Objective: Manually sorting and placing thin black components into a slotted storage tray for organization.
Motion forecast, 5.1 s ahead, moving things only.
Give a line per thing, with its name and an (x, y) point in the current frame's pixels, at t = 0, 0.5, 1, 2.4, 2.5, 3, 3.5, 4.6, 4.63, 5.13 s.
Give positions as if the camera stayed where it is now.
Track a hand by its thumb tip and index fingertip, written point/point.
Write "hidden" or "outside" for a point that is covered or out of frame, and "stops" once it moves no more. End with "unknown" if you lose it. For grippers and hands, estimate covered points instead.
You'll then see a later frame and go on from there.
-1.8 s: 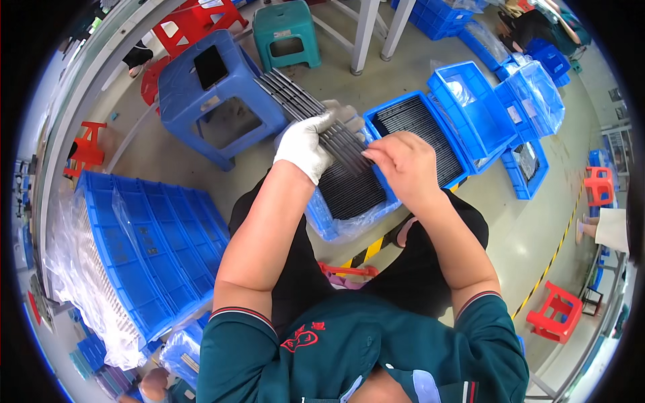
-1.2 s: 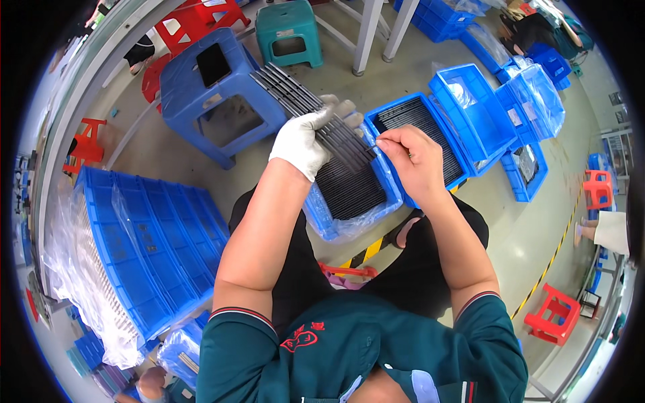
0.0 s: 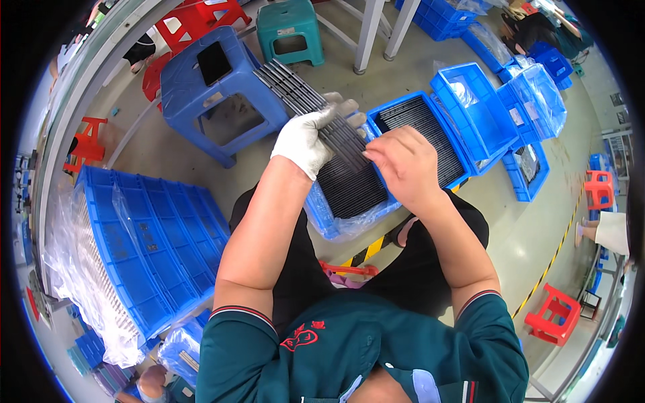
bundle of thin black rods: (316, 114) (317, 113) (318, 115) (315, 115) (315, 115) (315, 116) (326, 121) (330, 184) (335, 187) hidden
thin metal pin tool: (363, 153) (365, 152) (363, 153) (358, 156) (356, 157) (358, 152) (377, 147) (466, 166) (465, 169) (463, 173)
left hand: (330, 104)/(338, 98) (331, 105)/(338, 98) (330, 105)/(338, 98) (330, 106)/(337, 97) (329, 106)/(336, 98) (327, 106)/(333, 99) (339, 115)/(346, 108) (326, 186)/(320, 185) (333, 190)/(328, 188) (345, 178)/(343, 176)
right hand: (372, 151)/(374, 147) (374, 150)/(379, 145) (372, 153)/(375, 148) (366, 155)/(369, 150) (364, 157)/(368, 152) (366, 155)/(369, 150) (389, 143)/(392, 139) (473, 175)/(481, 166) (474, 177)/(482, 168) (462, 186)/(471, 167)

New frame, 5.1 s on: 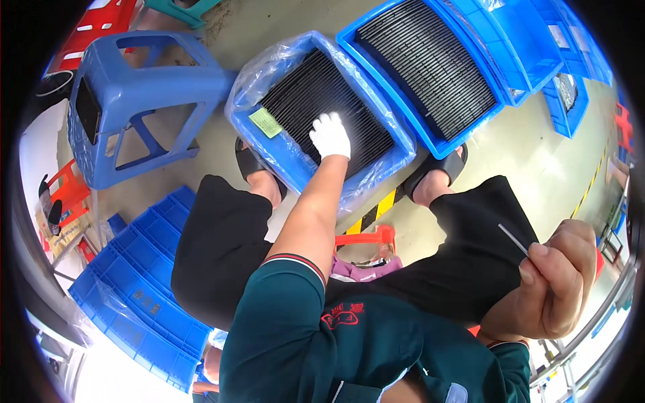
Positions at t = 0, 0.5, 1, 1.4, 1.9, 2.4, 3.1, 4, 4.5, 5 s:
thin metal pin tool: (515, 241) (499, 234) (491, 231) (485, 234) hidden hidden hidden hidden hidden hidden
left hand: (334, 123)/(331, 120) (333, 130)/(331, 121) (343, 133)/(342, 131) (339, 128)/(336, 125) (310, 135)/(311, 145) (327, 105)/(313, 98) (435, 118)/(434, 95) (446, 114)/(444, 95) (445, 97)/(441, 89) (442, 117)/(444, 112)
right hand: (505, 262)/(533, 246) (493, 252)/(518, 237) (487, 248)/(513, 233) (481, 251)/(506, 236) (467, 275)/(480, 272) (455, 317)/(466, 313) (475, 303)/(481, 293) (486, 303)/(491, 297) (491, 300)/(497, 296) unknown

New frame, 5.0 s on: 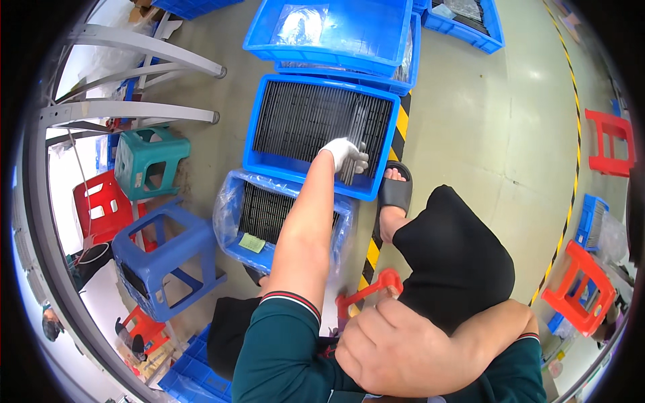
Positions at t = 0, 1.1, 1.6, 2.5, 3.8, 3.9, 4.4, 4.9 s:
bundle of thin black rods: (354, 141) (265, 222) (193, 325) (177, 321) (181, 327) stops
left hand: (361, 155)/(362, 147) (262, 223)/(266, 193) (175, 327)/(164, 305) (162, 316)/(155, 310) (166, 324)/(159, 314) (166, 326)/(158, 315) (164, 335)/(153, 317) (165, 330)/(153, 313)

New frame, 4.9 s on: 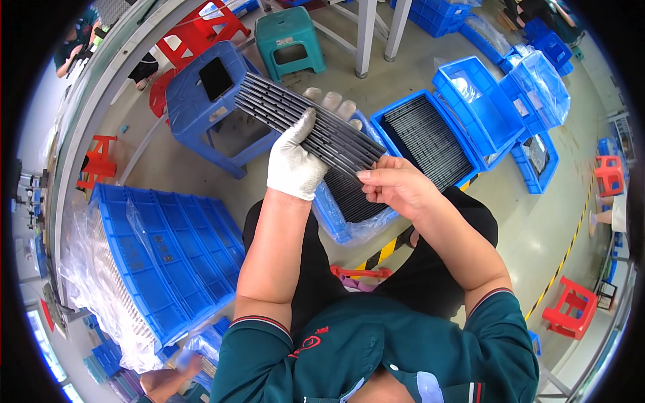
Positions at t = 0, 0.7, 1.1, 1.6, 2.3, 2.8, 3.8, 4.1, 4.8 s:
left hand: (306, 111)/(314, 91) (295, 109)/(303, 96) (300, 111)/(308, 97) (302, 115)/(308, 104) (309, 119)/(308, 111) (313, 121)/(316, 115) stops
right hand: (361, 173)/(373, 171) (375, 154)/(372, 159) (375, 152)/(373, 152) (385, 151)/(378, 143) (375, 158)/(367, 154) (372, 160)/(369, 156) (368, 161)/(368, 157) (371, 161)/(372, 155) (373, 154)/(373, 151)

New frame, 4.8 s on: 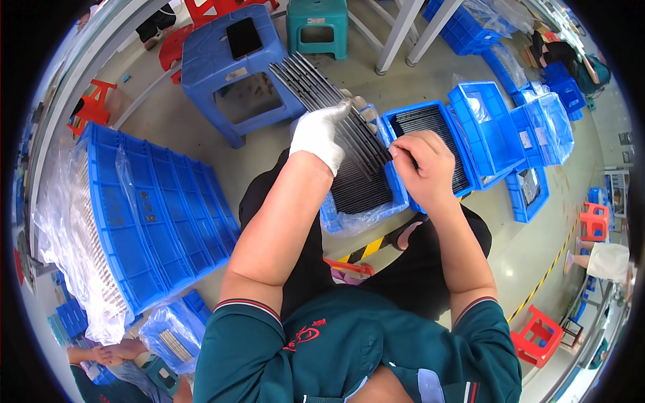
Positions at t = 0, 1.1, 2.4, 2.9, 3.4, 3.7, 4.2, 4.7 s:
thin metal pin tool: (388, 149) (397, 145) (383, 154) (384, 154) (381, 162) (388, 152) (388, 162) (386, 155)
right hand: (398, 148)/(400, 144) (403, 147)/(407, 145) (393, 155)/(393, 151) (396, 154)/(397, 150) (392, 165)/(391, 161) (398, 157)/(398, 153) (398, 157)/(400, 157) (398, 153)/(399, 150)

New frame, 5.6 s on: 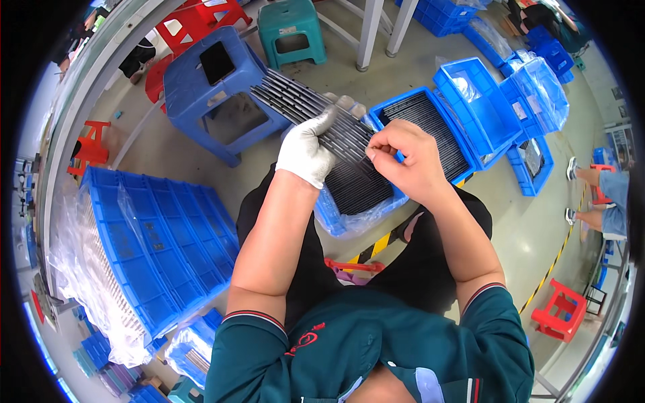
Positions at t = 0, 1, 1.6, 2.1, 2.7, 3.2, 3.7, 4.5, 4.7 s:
bundle of thin black rods: (315, 119) (315, 117) (319, 120) (319, 121) (317, 131) (331, 173) (335, 197) (351, 199) (350, 197)
thin metal pin tool: (365, 153) (366, 159) (362, 164) (358, 169) (398, 137) (441, 149) (476, 173) (474, 181) (472, 179)
left hand: (329, 107)/(331, 99) (326, 105)/(328, 98) (328, 106)/(328, 100) (326, 106)/(326, 101) (322, 101)/(323, 116) (344, 160)/(341, 166) (354, 198)/(341, 185) (362, 202)/(354, 189) (360, 200)/(354, 191)
right hand: (376, 150)/(379, 147) (376, 155)/(379, 153) (374, 163)/(376, 160) (370, 169)/(372, 167) (406, 132)/(410, 129) (454, 144)/(456, 142) (481, 179)/(486, 174) (479, 190)/(488, 182) (476, 186)/(484, 179)

